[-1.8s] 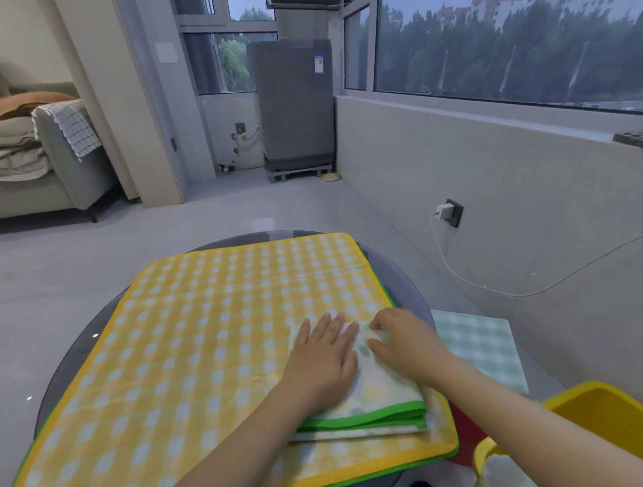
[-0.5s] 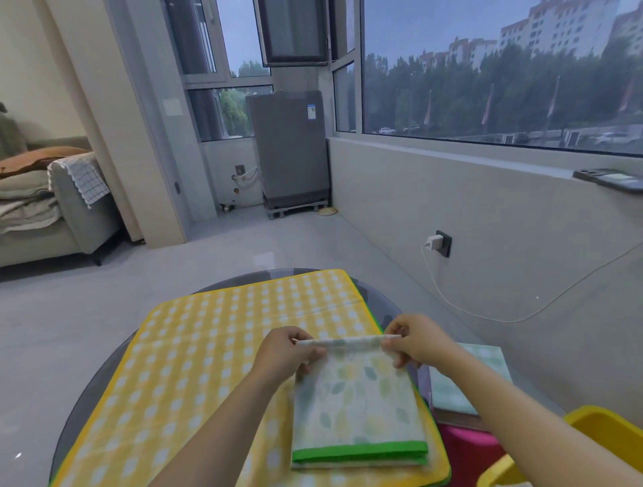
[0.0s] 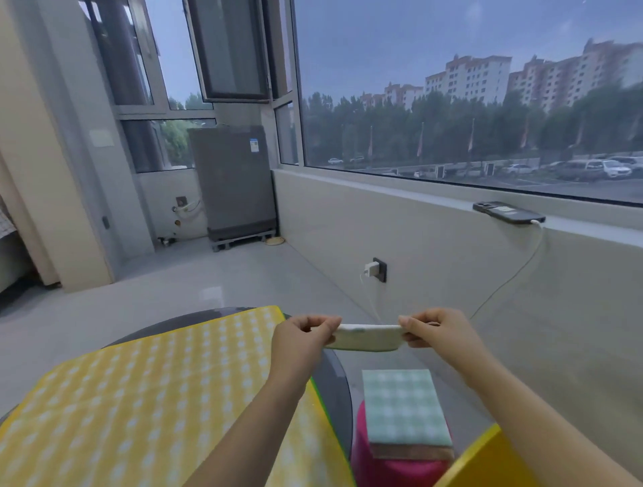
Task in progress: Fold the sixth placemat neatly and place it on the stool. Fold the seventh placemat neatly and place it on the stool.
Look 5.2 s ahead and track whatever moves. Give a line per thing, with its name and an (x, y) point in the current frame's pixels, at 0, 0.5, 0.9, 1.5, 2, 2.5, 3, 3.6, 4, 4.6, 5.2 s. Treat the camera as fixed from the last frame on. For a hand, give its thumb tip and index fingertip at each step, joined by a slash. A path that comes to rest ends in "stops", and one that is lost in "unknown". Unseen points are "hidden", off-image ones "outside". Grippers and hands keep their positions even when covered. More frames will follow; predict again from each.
leaf-print placemat with green trim: (366, 337) (419, 346) (404, 390) (404, 403) (402, 407) (408, 392) (391, 402) stops
yellow gingham placemat: (171, 407) (171, 407) (171, 407) (171, 407) (171, 407) (171, 407) (171, 407) (171, 407) (171, 407) (207, 431) (201, 415)
left hand: (339, 318)/(336, 324) (393, 333)/(385, 325) (388, 416)/(383, 398) (393, 430)/(383, 411) (391, 433)/(380, 417) (399, 395)/(391, 384) (334, 341)/(336, 328) outside outside outside outside
right hand: (398, 318)/(399, 328) (446, 336)/(443, 333) (435, 417)/(431, 403) (433, 434)/(437, 416) (433, 436)/(436, 418) (433, 411)/(436, 393) (351, 355)/(344, 337) outside outside outside (172, 468)/(190, 461)

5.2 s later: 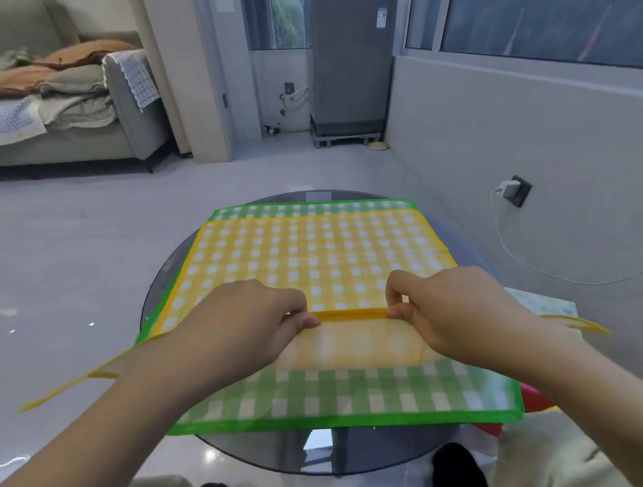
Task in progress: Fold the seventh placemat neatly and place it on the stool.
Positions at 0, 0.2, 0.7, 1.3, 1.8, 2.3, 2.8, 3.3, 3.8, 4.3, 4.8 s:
yellow gingham placemat: (316, 281) (325, 292) (326, 288) (322, 291) (323, 290) (312, 290) (332, 286) (330, 287) (325, 318) (322, 334) (335, 317)
left hand: (320, 304)/(294, 315) (317, 264)/(292, 278) (305, 253)/(303, 253) (335, 300)/(328, 272) (336, 301)/(328, 269) (339, 301)/(330, 268) (280, 298)/(278, 269) (246, 291)/(244, 269) (274, 221)/(278, 219) (279, 220)/(279, 221) (287, 188)/(288, 195)
right hand: (380, 294)/(392, 295) (377, 256)/(393, 258) (352, 252)/(353, 255) (354, 262)/(353, 262) (375, 290)/(371, 262) (399, 277)/(403, 251) (351, 281)/(348, 255) (349, 277)/(346, 255) (343, 214)/(342, 208) (346, 215)/(349, 216) (373, 190)/(377, 187)

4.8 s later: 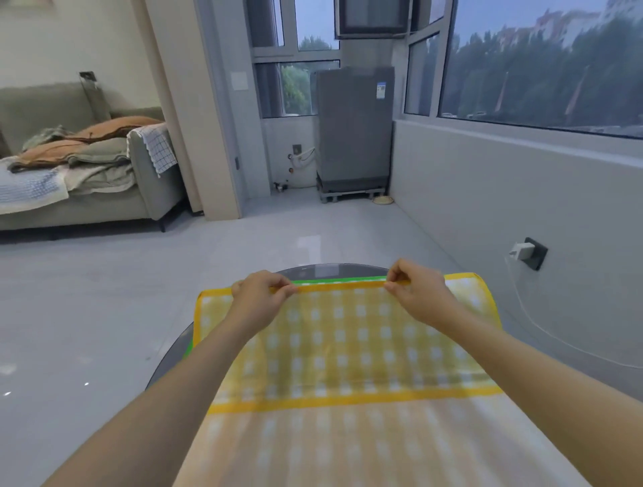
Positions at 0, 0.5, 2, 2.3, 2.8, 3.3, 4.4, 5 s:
yellow gingham placemat: (347, 397) outside (362, 469) (361, 471) (342, 471) (354, 467) (365, 472) (388, 483)
left hand: (293, 282)/(294, 289) (293, 440)/(292, 452) (357, 435)/(357, 386) (359, 438)/(358, 387) (361, 438)/(359, 387) (331, 430)/(331, 383) (214, 413)/(203, 394) (257, 334)/(255, 349)
right hand: (385, 283)/(390, 281) (441, 426)/(450, 434) (367, 435)/(358, 387) (414, 432)/(410, 375) (455, 408)/(463, 364) (353, 431)/(359, 377) outside/(272, 418) (294, 442)/(296, 407)

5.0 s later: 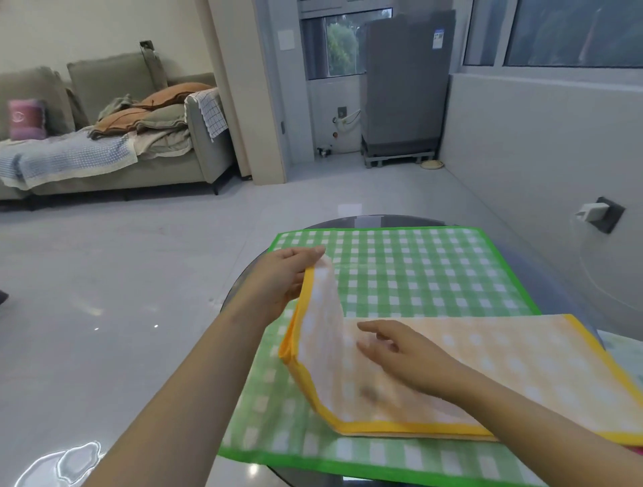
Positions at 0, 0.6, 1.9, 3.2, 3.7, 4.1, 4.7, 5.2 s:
yellow gingham placemat: (437, 374) (486, 378) (490, 359) (491, 357) (490, 348) (494, 347) (503, 401) (502, 405)
left hand: (323, 251)/(322, 262) (445, 298)/(428, 298) (455, 339)/(442, 308) (440, 302)/(427, 296) (443, 293)/(436, 304) (411, 282)/(432, 311) (454, 330)/(461, 328) (502, 369)/(486, 324)
right hand: (355, 336)/(354, 318) (449, 335)/(456, 330) (498, 333)/(481, 320) (542, 335)/(559, 350) (543, 323)/(557, 336) (573, 304)/(553, 329) (533, 337)/(526, 330) (526, 379)/(495, 324)

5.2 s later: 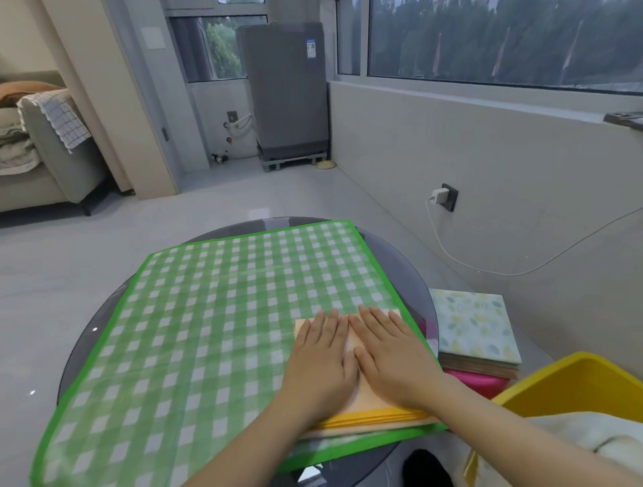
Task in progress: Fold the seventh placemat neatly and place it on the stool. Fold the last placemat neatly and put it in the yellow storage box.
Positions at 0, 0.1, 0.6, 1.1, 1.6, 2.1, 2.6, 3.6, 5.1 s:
yellow gingham placemat: (357, 375) (357, 375) (360, 372) (400, 355) (524, 249) (504, 264) (471, 315) (484, 312) (472, 320)
left hand: (353, 343)/(345, 306) (349, 342)/(337, 306) (314, 323)/(314, 310) (357, 293)/(347, 289) (490, 241)/(484, 235) (475, 268)/(475, 253) (448, 333)/(446, 322) (478, 318)/(466, 304) outside/(287, 444)
right hand: (363, 347)/(351, 305) (362, 339)/(357, 302) (380, 314)/(375, 301) (434, 288)/(437, 292) (556, 253)/(549, 250) (532, 282)/(533, 269) (499, 343)/(500, 328) (508, 327)/(509, 310) (293, 471)/(294, 452)

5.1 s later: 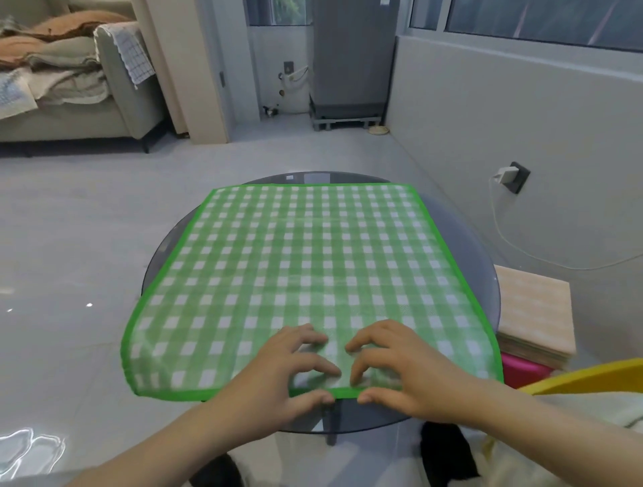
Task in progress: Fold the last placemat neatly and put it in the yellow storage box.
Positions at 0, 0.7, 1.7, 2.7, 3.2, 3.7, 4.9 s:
green gingham placemat: (313, 276) (311, 259) (323, 260) (310, 266) (306, 267) (309, 272) (331, 274)
left hand: (337, 403)/(346, 373) (329, 322)/(327, 333) (297, 190)/(297, 194) (331, 253)/(327, 251) (336, 269)/(332, 242) (341, 280)/(337, 249) (241, 269)/(233, 245)
right hand: (351, 396)/(351, 381) (352, 337)/(357, 328) (375, 186)/(381, 189) (356, 231)/(356, 227) (376, 258)/(378, 235) (388, 249)/(384, 229) (353, 265)/(348, 242)

